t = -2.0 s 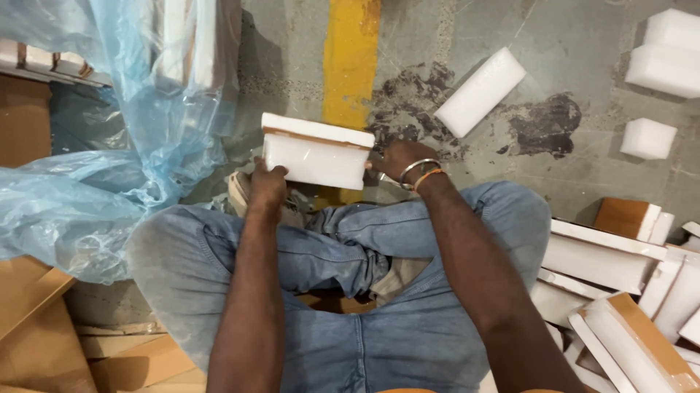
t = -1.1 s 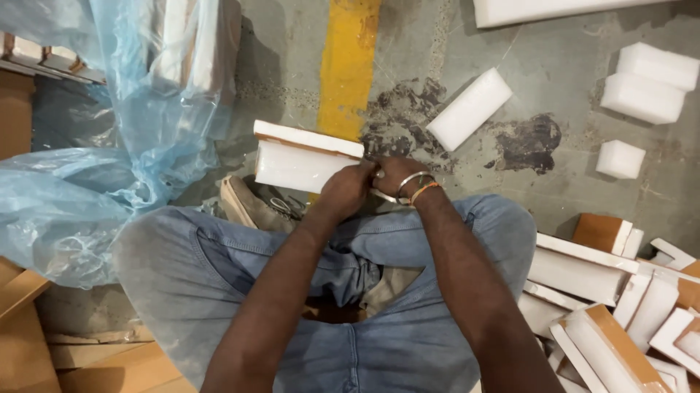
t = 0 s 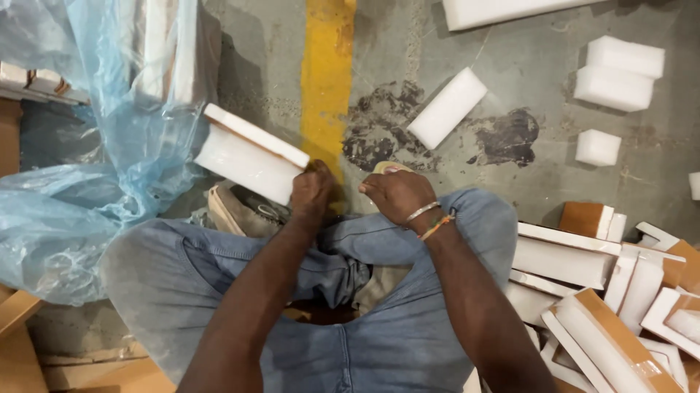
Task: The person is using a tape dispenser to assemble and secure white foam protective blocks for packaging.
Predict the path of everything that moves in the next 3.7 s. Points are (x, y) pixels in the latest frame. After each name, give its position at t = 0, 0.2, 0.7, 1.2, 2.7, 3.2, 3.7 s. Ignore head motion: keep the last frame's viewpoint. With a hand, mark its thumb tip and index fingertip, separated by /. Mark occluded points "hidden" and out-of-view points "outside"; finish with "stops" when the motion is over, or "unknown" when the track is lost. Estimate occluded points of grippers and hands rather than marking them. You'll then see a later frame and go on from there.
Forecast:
roll of clear tape: (388, 171) (386, 175) (379, 173) (373, 175) (369, 177) (367, 179) (383, 171)
taped foam and cardboard corner assembly: (252, 155) (245, 158) (251, 151) (281, 178) (553, 200) stops
blue plastic bag: (115, 142) (115, 142) (115, 142) (115, 142) (115, 142) (108, 130) (149, 88)
left hand: (325, 175)/(322, 169) (319, 196)/(320, 172) (258, 164)/(208, 144) (282, 185)/(243, 169) (93, 136)/(77, 135) (156, 113)/(169, 106) (203, 104)/(181, 94)
right hand: (364, 186)/(368, 184) (368, 176)/(372, 178) (362, 180)/(364, 178) (358, 191)/(358, 189) (351, 189)/(355, 187) (350, 190)/(355, 187) (377, 167)/(379, 165)

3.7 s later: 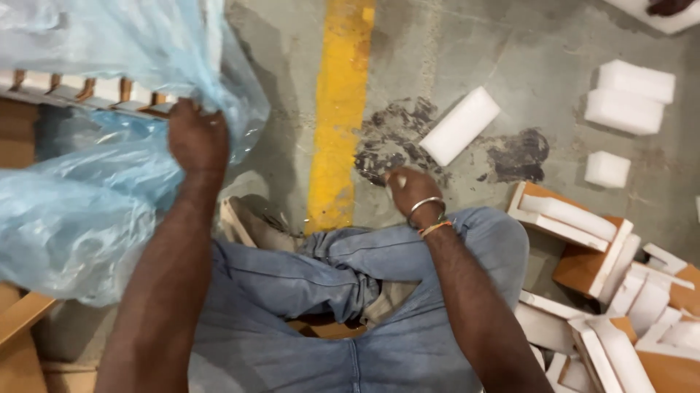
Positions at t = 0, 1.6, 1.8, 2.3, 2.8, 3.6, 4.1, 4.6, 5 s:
roll of clear tape: (396, 181) (423, 155) (426, 149) (415, 151) (452, 127) (399, 150) (442, 143) (403, 150) (400, 162)
white foam block: (459, 127) (393, 132) (392, 126) (381, 129) (416, 102) (342, 174) (350, 164) (347, 161) (343, 165)
foam-lined cardboard corner piece: hidden (43, 113) (197, 145) (38, 136) (63, 147) (338, 147) (351, 138) (350, 134) (343, 137)
blue plastic bag: (164, 98) (122, 103) (132, 89) (118, 110) (135, 154) stops
left hand: (217, 112)/(195, 103) (112, 138)/(83, 122) (197, 172)/(171, 148) outside (124, 176)/(70, 118) (311, 155)/(297, 147) (321, 172)/(303, 155) (322, 168)/(305, 156) (324, 168)/(298, 149)
right hand: (390, 177)/(391, 175) (388, 177)/(411, 139) (386, 172)/(407, 136) (378, 174)/(398, 136) (413, 159)/(436, 114) (392, 189)/(370, 172) (410, 167)/(416, 141) (382, 160)/(396, 140) (383, 157)/(400, 139)

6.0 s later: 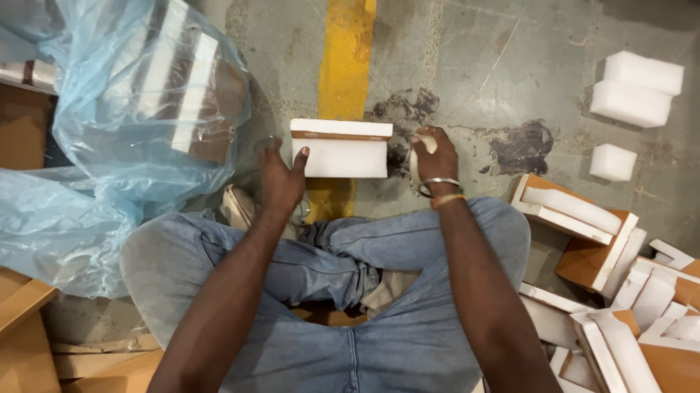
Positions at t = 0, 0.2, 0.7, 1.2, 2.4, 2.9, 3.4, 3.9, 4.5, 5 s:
roll of clear tape: (422, 153) (396, 183) (409, 195) (405, 160) (392, 163) (402, 172) (426, 203) (426, 194) (411, 215) (348, 165)
white foam block: (339, 158) (336, 156) (336, 156) (336, 156) (334, 156) (348, 163) (353, 196) (371, 201) (376, 178) (306, 153)
foam-lined cardboard corner piece: (341, 131) (339, 129) (339, 129) (339, 129) (334, 129) (348, 135) (347, 157) (359, 166) (380, 163) (329, 184)
left hand: (308, 153)/(281, 141) (363, 187)/(342, 159) (268, 152)/(274, 157) (264, 149)/(248, 152) (282, 158)/(280, 158) (317, 149)/(289, 152) (316, 170)/(311, 168) (317, 183)/(319, 178) (338, 201)/(318, 171) (313, 169)/(306, 174)
right hand: (411, 139)/(419, 131) (396, 156)/(380, 155) (396, 186)/(386, 152) (398, 148)/(402, 144) (373, 165)/(372, 128) (383, 173)/(384, 135) (416, 178)/(419, 156) (415, 149)/(419, 173) (406, 175)/(406, 156) (361, 128)/(347, 123)

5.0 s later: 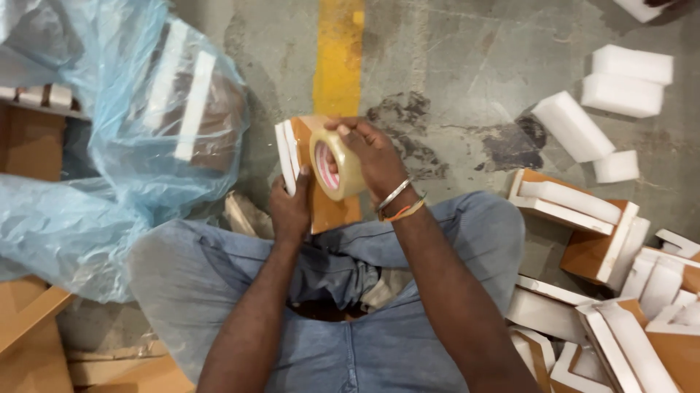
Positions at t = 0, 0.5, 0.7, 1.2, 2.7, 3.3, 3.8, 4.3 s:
roll of clear tape: (335, 164) (328, 245) (321, 263) (334, 238) (340, 247) (361, 202) (360, 194) (365, 194)
white foam block: (292, 153) (256, 138) (277, 160) (324, 208) (279, 174) (298, 163) (294, 154) (297, 155)
foam-lined cardboard corner piece: (315, 180) (296, 154) (283, 158) (302, 167) (300, 147) (299, 132) (303, 130) (309, 131)
left hand: (305, 171)/(300, 177) (267, 152)/(281, 169) (253, 156)/(273, 160) (263, 168)/(297, 160) (240, 156)/(257, 156) (263, 162)/(277, 170) (349, 169)/(345, 161) (354, 173)/(357, 172)
right hand: (344, 129)/(333, 124) (325, 220)/(312, 226) (315, 237)/(303, 242) (319, 220)/(313, 220) (330, 221)/(323, 225) (342, 180)/(343, 180) (347, 175)/(357, 156) (354, 171)/(367, 183)

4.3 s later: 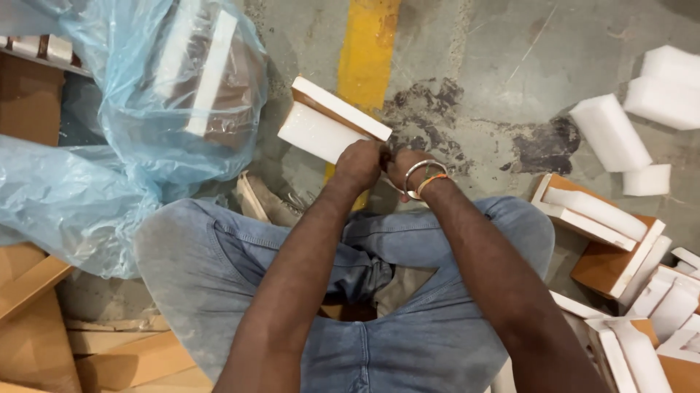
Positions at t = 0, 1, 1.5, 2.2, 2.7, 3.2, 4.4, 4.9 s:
roll of clear tape: (396, 186) (411, 189) (428, 169) (425, 170) (630, 91) (672, 137) (418, 152) (416, 150)
white foam block: (323, 134) (303, 141) (313, 140) (491, 206) (662, 269) stops
foam-lined cardboard corner piece: (340, 110) (315, 114) (313, 107) (661, 312) (659, 239) stops
white foam block: (610, 132) (610, 132) (610, 132) (610, 132) (610, 132) (617, 133) (374, 166) (374, 167)
blue plastic bag: (140, 126) (140, 126) (140, 126) (140, 126) (140, 126) (140, 126) (165, 106) (155, 110)
left hand: (385, 161)/(388, 160) (373, 176)/(379, 158) (334, 132)/(353, 94) (577, 250)/(594, 229) (167, 237)/(161, 238) (180, 228)/(175, 233) (216, 143)/(188, 105) (112, 156)/(98, 146)
right hand: (388, 159)/(399, 174) (407, 171)/(403, 174) (399, 175)/(397, 171) (398, 178)/(394, 175) (556, 104)/(605, 75) (606, 143)/(644, 121) (378, 177)/(382, 148) (377, 177)/(381, 147)

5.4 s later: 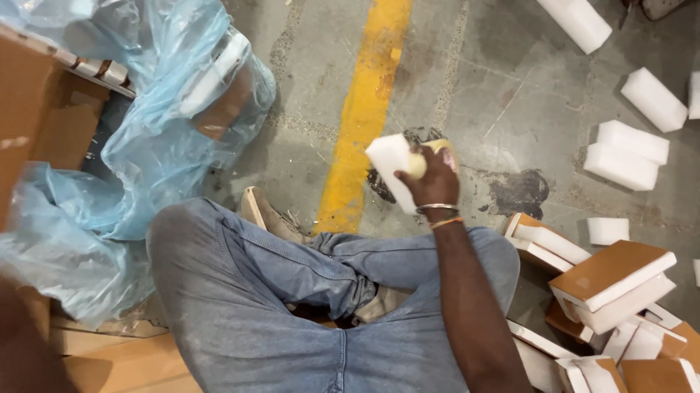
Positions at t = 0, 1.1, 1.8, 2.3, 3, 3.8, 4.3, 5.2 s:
roll of clear tape: (435, 158) (389, 157) (404, 158) (401, 157) (398, 171) (400, 176) (385, 213) (412, 184)
white foam block: (396, 170) (350, 175) (340, 159) (344, 156) (346, 162) stops
foam-lined cardboard corner piece: (24, 115) (342, 146) (343, 132) (347, 132) (349, 137) stops
left hand: (22, 233)/(5, 223) (343, 193)/(338, 166) (311, 161)/(306, 144) (320, 158)/(300, 140) (329, 165)/(300, 142) (318, 160)/(296, 146) (391, 199)/(373, 175) (278, 156)/(266, 154)
right hand: (394, 177)/(412, 152) (366, 187)/(365, 166) (381, 165)/(398, 147) (381, 162)/(394, 147) (385, 167)/(395, 159) (385, 172)/(397, 165) (388, 185)/(375, 171) (409, 174)/(405, 167)

